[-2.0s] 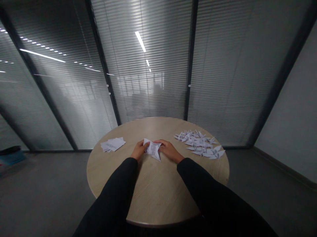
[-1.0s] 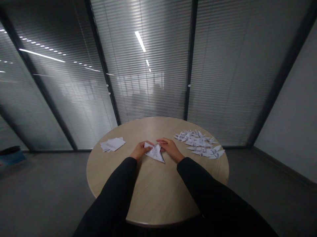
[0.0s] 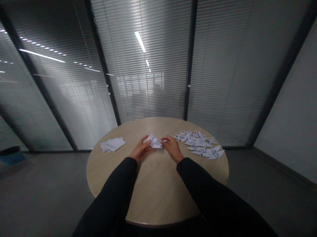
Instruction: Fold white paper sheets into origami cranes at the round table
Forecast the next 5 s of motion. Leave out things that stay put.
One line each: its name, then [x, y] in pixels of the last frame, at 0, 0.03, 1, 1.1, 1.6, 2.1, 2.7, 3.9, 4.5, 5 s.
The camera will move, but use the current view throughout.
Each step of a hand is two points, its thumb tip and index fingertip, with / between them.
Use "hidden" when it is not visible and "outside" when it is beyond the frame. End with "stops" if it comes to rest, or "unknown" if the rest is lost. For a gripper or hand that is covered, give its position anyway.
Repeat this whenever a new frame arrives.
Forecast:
white paper sheet for origami crane: [154, 142] [154, 142] [156, 148] [157, 150] [156, 151] [152, 150] [151, 148] [155, 151] stops
left hand: [151, 141]/[150, 136] [152, 142]/[151, 136] [153, 145]/[154, 145] [154, 146]/[155, 147] [153, 143]/[155, 142] [150, 141]/[152, 142] [149, 140]/[153, 141] [154, 154]/[154, 152] [154, 154]/[155, 147] [154, 155]/[154, 148]
right hand: [161, 142]/[161, 141] [161, 141]/[162, 140] [158, 143]/[157, 138] [158, 144]/[157, 139] [158, 144]/[156, 143] [157, 150]/[153, 143] [156, 149]/[155, 144] [159, 152]/[157, 151] stops

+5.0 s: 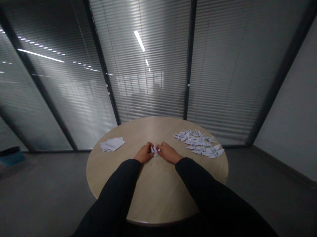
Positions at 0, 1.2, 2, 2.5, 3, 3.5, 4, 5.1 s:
white paper sheet for origami crane: [156, 151] [155, 150] [155, 147] [157, 149] [159, 150] [157, 144] [156, 143] [152, 140]
left hand: [153, 154]/[154, 148] [156, 161]/[156, 144] [156, 154]/[154, 140] [156, 153]/[160, 140] [159, 153]/[163, 140] [154, 149]/[157, 137] [154, 149]/[158, 147] [152, 146]/[149, 137]
right hand: [158, 152]/[156, 150] [158, 153]/[155, 145] [158, 149]/[156, 143] [158, 147]/[157, 142] [160, 147]/[160, 143] [160, 147]/[159, 141] [161, 145]/[158, 140] [158, 144]/[155, 138]

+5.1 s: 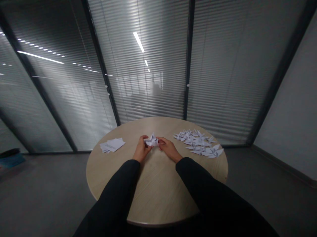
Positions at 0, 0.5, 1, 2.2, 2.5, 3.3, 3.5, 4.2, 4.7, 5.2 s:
white paper sheet for origami crane: [152, 141] [154, 142] [154, 142] [153, 143] [154, 144] [154, 146] [154, 146] [155, 148] [157, 142] [155, 141]
left hand: [152, 146]/[149, 138] [152, 149]/[152, 138] [151, 145]/[148, 133] [156, 146]/[152, 145] [156, 146]/[153, 146] [154, 144]/[154, 143] [153, 143]/[154, 143] [154, 144]/[155, 146] [148, 139]/[145, 134] [154, 145]/[151, 141]
right hand: [158, 145]/[155, 139] [156, 148]/[155, 138] [156, 145]/[155, 140] [156, 144]/[155, 142] [156, 143]/[156, 143] [156, 145]/[155, 145] [156, 145]/[155, 146] [155, 145]/[155, 146] [160, 138]/[161, 140] [160, 138]/[161, 139]

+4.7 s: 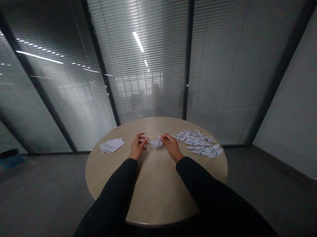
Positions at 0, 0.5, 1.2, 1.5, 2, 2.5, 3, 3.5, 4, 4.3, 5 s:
white paper sheet for origami crane: [157, 142] [155, 141] [155, 144] [154, 145] [153, 148] [154, 150] [156, 151] [153, 144] [153, 146] [152, 147] [151, 144]
left hand: [148, 139]/[145, 134] [153, 145]/[151, 141] [154, 143]/[154, 143] [154, 141]/[153, 144] [153, 141]/[152, 147] [154, 143]/[153, 147] [154, 143]/[155, 148] [155, 145]/[156, 141] [153, 143]/[156, 144] [153, 144]/[155, 144] [153, 145]/[152, 140]
right hand: [160, 138]/[161, 140] [160, 138]/[160, 139] [156, 142]/[157, 143] [155, 144]/[156, 145] [155, 144]/[156, 148] [155, 144]/[157, 149] [155, 144]/[159, 150] [157, 142]/[156, 137] [156, 144]/[156, 142] stops

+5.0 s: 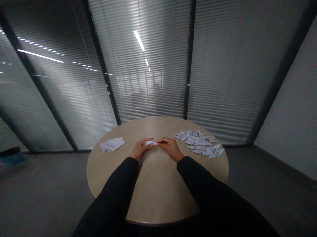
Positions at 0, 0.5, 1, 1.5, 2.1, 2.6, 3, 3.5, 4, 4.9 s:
left hand: [154, 145]/[153, 139] [155, 145]/[155, 141] [152, 141]/[154, 140] [153, 142]/[155, 139] [153, 142]/[155, 139] [155, 144]/[151, 133] [154, 145]/[152, 140] [156, 148]/[155, 145] stops
right hand: [156, 144]/[156, 143] [155, 145]/[155, 145] [156, 145]/[155, 145] [156, 146]/[155, 146] [155, 148]/[155, 149] [155, 146]/[154, 150] [156, 143]/[157, 140] [155, 144]/[155, 144] stops

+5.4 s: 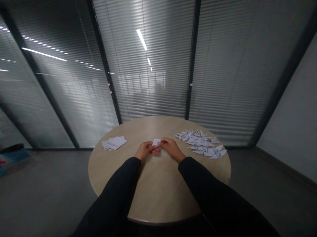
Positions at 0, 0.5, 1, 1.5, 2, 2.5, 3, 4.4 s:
left hand: [159, 147]/[158, 147] [158, 147]/[157, 149] [158, 145]/[157, 148] [159, 145]/[156, 147] [156, 142]/[154, 142] [157, 145]/[157, 140] [157, 144]/[157, 142] [156, 144]/[155, 145]

